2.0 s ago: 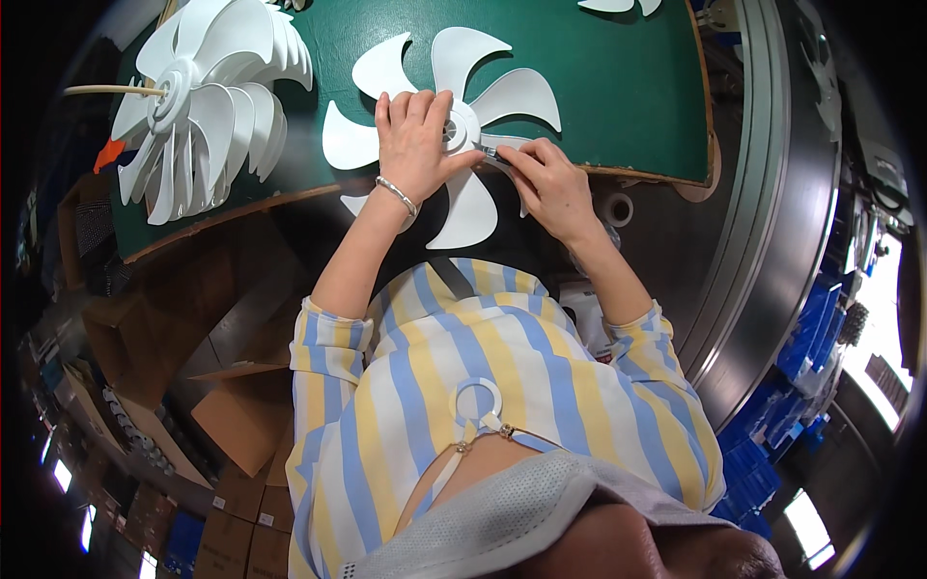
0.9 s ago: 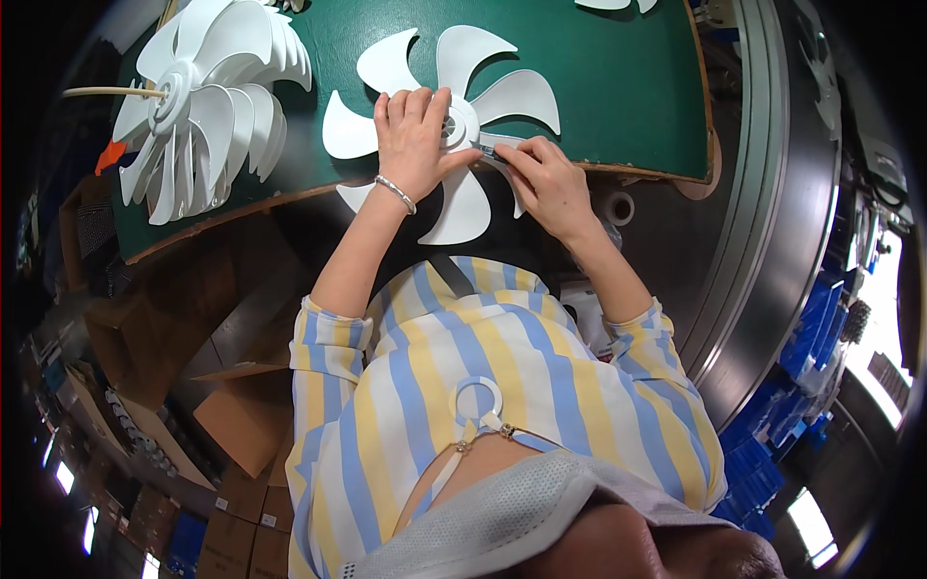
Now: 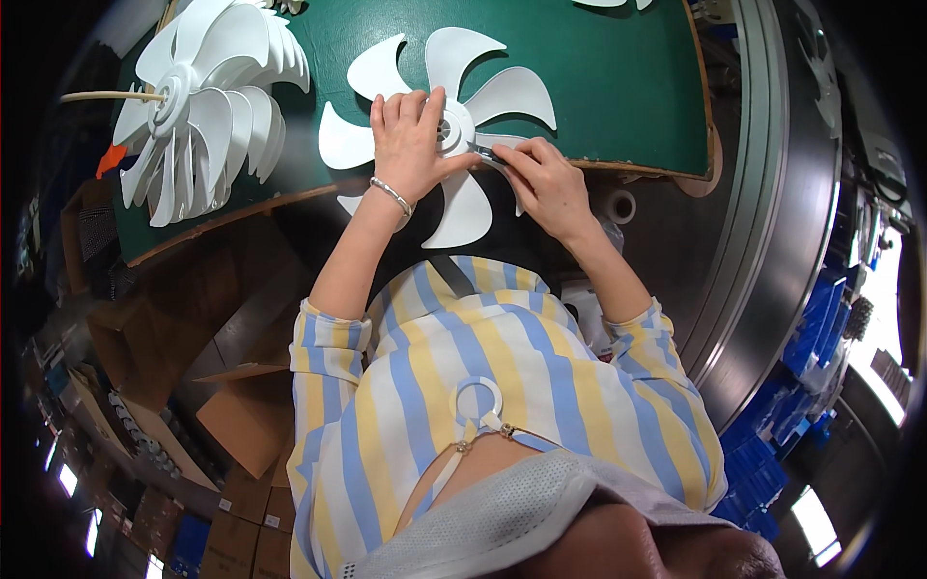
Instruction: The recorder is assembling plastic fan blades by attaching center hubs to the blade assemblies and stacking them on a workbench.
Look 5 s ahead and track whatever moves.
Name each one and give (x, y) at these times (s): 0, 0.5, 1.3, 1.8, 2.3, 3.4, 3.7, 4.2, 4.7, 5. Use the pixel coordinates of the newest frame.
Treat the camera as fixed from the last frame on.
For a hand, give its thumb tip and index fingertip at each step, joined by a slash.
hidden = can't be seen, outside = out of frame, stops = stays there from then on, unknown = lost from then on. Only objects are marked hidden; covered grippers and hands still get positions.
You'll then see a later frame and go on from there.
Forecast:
white plastic fan blade: (443, 130) (445, 125) hidden hidden hidden (162, 89) (156, 99) stops
white plastic fan blade: hidden hidden hidden hidden hidden hidden hidden (832, 93) (821, 92) (806, 32)
black utility knife: (498, 156) (505, 164) hidden hidden hidden (255, 54) outside (796, 128) (786, 118) (777, 110)

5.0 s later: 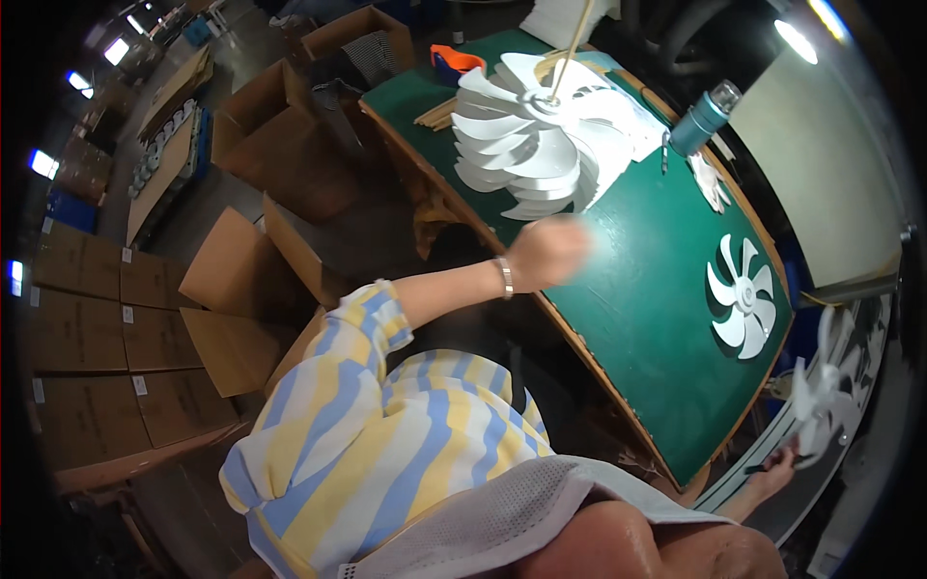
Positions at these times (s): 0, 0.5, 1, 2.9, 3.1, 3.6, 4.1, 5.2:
white plastic fan blade: (821, 398) (602, 302) (615, 304) stops
black utility knife: (765, 466) (612, 404) (628, 365) (596, 346) (596, 346) (593, 350) hidden (594, 347)
left hand: (584, 262)/(590, 252) (597, 330)/(616, 306) (580, 334)/(602, 291) stops
right hand: (787, 450)/(795, 438) (618, 393)/(624, 373) (620, 370)/(629, 355) (590, 358)/(596, 345) stops

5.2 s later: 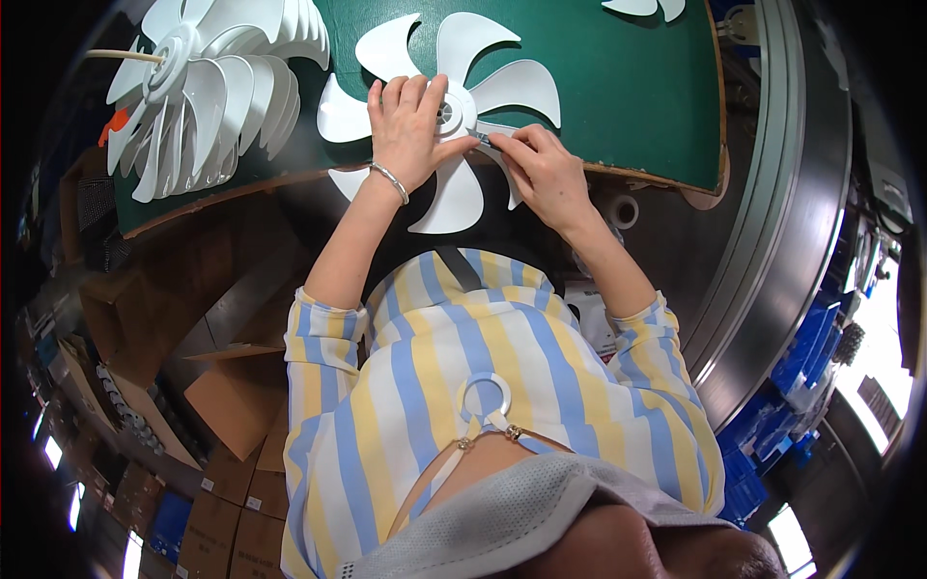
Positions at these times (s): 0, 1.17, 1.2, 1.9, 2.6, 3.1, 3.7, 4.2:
white plastic fan blade: (445, 113) (447, 119) (447, 119) (447, 124) (446, 115) (511, 103) hidden hidden
black utility knife: (495, 143) (499, 147) (499, 147) (519, 137) (548, 158) (654, 159) hidden hidden
left hand: (472, 142)/(444, 79) (476, 146)/(443, 82) (477, 146)/(444, 82) (459, 157)/(459, 82) (474, 129)/(448, 77) (433, 64)/(429, 53) unknown
right hand: (504, 159)/(496, 141) (509, 162)/(499, 144) (509, 162)/(499, 144) (526, 155)/(518, 133) (526, 150)/(529, 121) (631, 151)/(633, 128) unknown

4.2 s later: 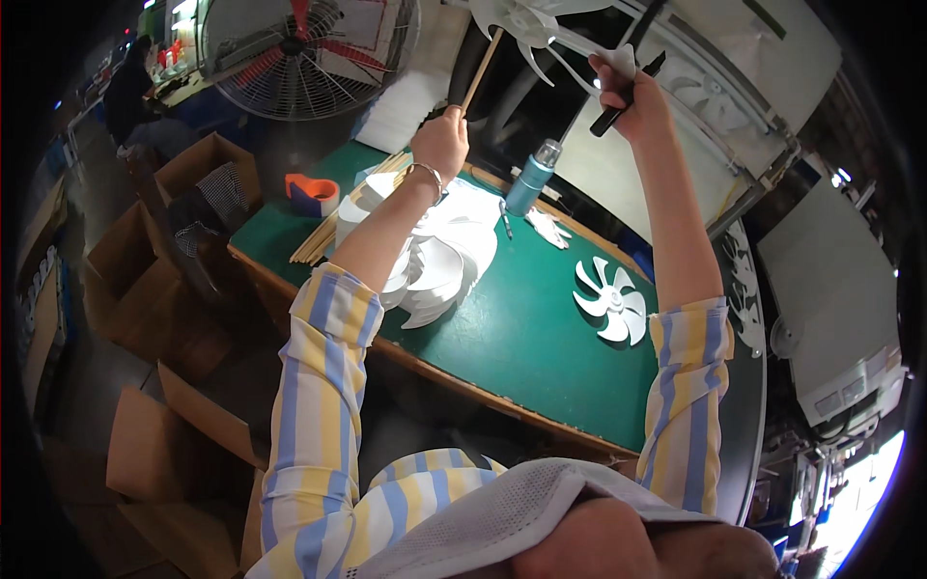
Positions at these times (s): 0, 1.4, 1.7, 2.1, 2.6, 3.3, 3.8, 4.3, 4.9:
white plastic fan blade: (521, 17) (428, 210) (418, 211) stops
white plastic fan blade: (611, 300) (611, 300) (611, 300) (611, 300) (608, 296) (593, 301) (544, 309) (526, 313) (513, 333)
black utility knife: (624, 98) (471, 249) (488, 257) (593, 296) (610, 372) (594, 374) (580, 359) (567, 382) (549, 413)
left hand: (463, 119)/(456, 116) (378, 343)/(424, 310) (410, 495)/(487, 473) (490, 476)/(519, 484) (623, 391)/(600, 446) (670, 320)/(658, 429) (585, 306)/(614, 382) (591, 384)/(588, 405) (566, 351)/(568, 352)
right hand: (620, 64)/(598, 54) (444, 253)/(452, 229) (464, 258)/(483, 233) (574, 291)/(579, 283) (611, 341)/(612, 347) (594, 344)/(597, 348) (562, 367)/(564, 370) (540, 375)/(542, 377) (546, 396)/(542, 397)

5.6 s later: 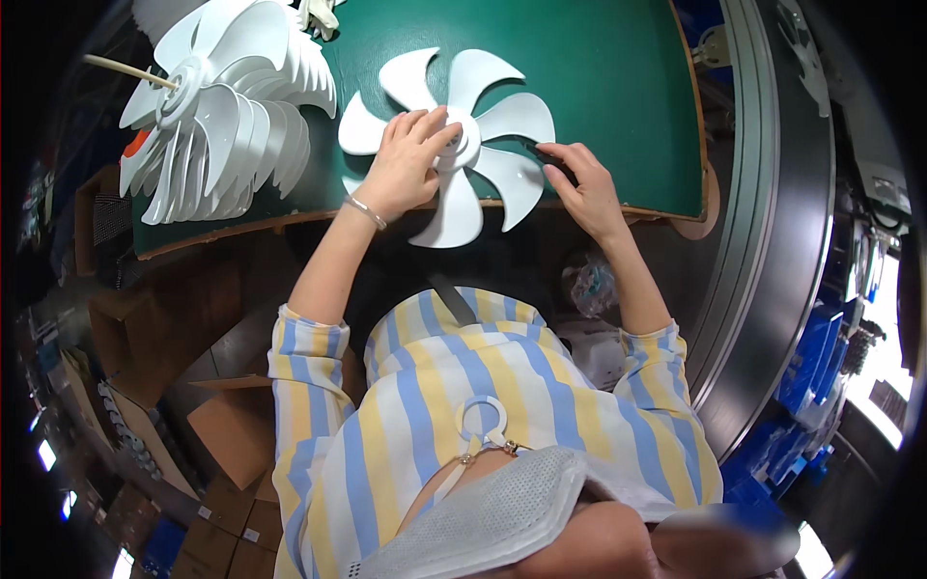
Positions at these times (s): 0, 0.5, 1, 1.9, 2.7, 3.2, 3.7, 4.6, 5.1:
black utility knife: (550, 156) (513, 163) (504, 160) (507, 158) (491, 178) (492, 176) (503, 172) stops
left hand: (433, 168)/(455, 126) (473, 172)/(444, 112) (484, 164)/(447, 109) (477, 166)/(453, 109) (470, 190)/(452, 117) (471, 190)/(455, 116) (481, 179)/(453, 114) stops
right hand: (550, 169)/(545, 147) (519, 173)/(511, 157) (513, 174)/(503, 156) (522, 170)/(511, 152) (505, 193)/(491, 177) (506, 190)/(492, 174) (513, 187)/(503, 170) stops

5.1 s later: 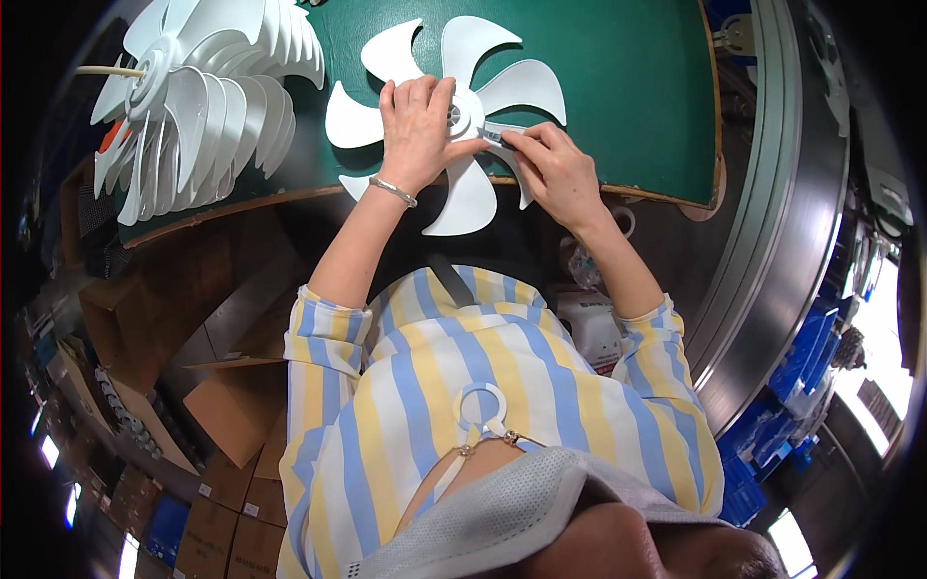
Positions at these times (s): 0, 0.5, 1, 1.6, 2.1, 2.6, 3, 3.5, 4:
left hand: (484, 145)/(454, 82) (482, 144)/(455, 81) (473, 148)/(464, 84) (484, 153)/(460, 82) (482, 147)/(462, 85) (486, 151)/(462, 84) (486, 148)/(461, 84) (467, 168)/(476, 101) (483, 152)/(459, 89)

